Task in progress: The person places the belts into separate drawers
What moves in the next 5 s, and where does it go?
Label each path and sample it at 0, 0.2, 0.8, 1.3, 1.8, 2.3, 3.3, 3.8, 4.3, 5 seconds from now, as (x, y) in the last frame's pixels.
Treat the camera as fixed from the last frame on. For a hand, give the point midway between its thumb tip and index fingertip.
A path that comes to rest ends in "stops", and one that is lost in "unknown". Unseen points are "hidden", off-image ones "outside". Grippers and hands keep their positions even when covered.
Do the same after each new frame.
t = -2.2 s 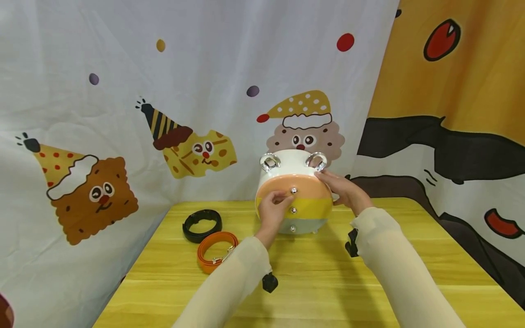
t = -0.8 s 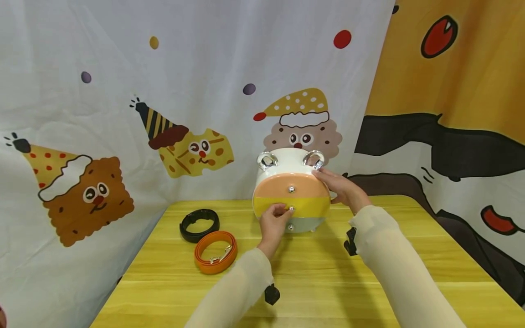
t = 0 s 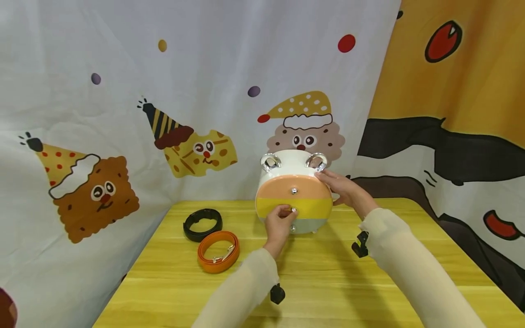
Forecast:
yellow drawer: (299, 208) (299, 208) (299, 208) (298, 208) (297, 212) (297, 217) (296, 225) (297, 226) (297, 228) (298, 230)
left hand: (297, 210) (298, 210) (298, 210) (297, 211) (298, 217) (299, 222) (298, 235) (299, 236) (300, 239) (301, 244)

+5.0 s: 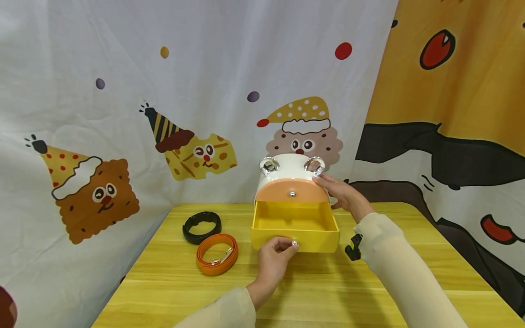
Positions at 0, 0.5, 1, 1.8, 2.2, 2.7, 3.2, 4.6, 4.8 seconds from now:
left hand: (299, 246) (299, 248) (298, 248) (292, 249) (279, 248) (252, 243) (220, 237) (204, 256) (206, 258)

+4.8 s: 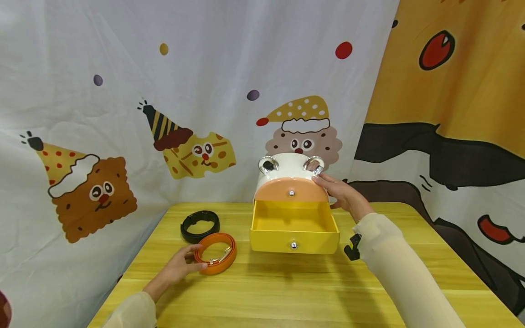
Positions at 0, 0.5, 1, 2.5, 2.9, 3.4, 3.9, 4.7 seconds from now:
coiled orange belt: (216, 253) (216, 253) (216, 253) (215, 252) (212, 247) (208, 234) (218, 215) (261, 201)
left hand: (205, 257) (206, 263) (206, 266) (204, 267) (201, 261) (199, 249) (206, 229) (246, 211)

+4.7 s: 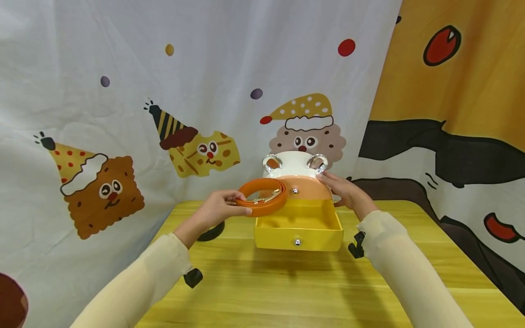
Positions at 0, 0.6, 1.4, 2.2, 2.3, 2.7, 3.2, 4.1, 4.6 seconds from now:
coiled orange belt: (262, 197) (278, 204) (288, 213) (292, 213) (292, 213) (294, 214) (295, 215) stops
left hand: (250, 208) (266, 215) (277, 221) (283, 219) (284, 219) (286, 219) (288, 222) (289, 213) (283, 204)

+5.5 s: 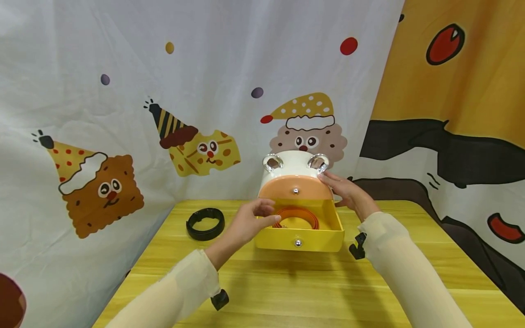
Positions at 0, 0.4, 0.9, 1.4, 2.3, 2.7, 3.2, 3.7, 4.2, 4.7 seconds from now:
yellow drawer: (299, 233) (299, 233) (299, 233) (299, 233) (299, 233) (299, 233) (299, 232) (298, 228) (297, 224) (298, 221)
left hand: (280, 212) (283, 227) (289, 240) (296, 246) (302, 246) (302, 244) (302, 243) (300, 237) (300, 232) (300, 228)

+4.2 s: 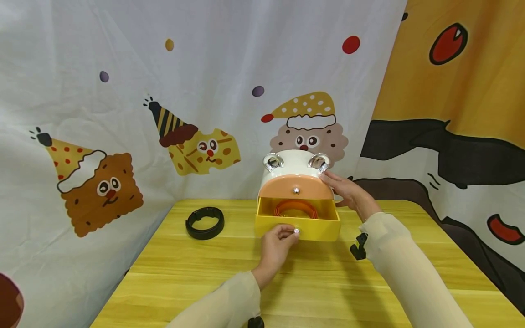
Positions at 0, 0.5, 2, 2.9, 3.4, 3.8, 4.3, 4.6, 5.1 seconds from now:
yellow drawer: (298, 224) (298, 220) (298, 213) (299, 210) stops
left hand: (300, 232) (301, 228) (299, 217) (299, 213) stops

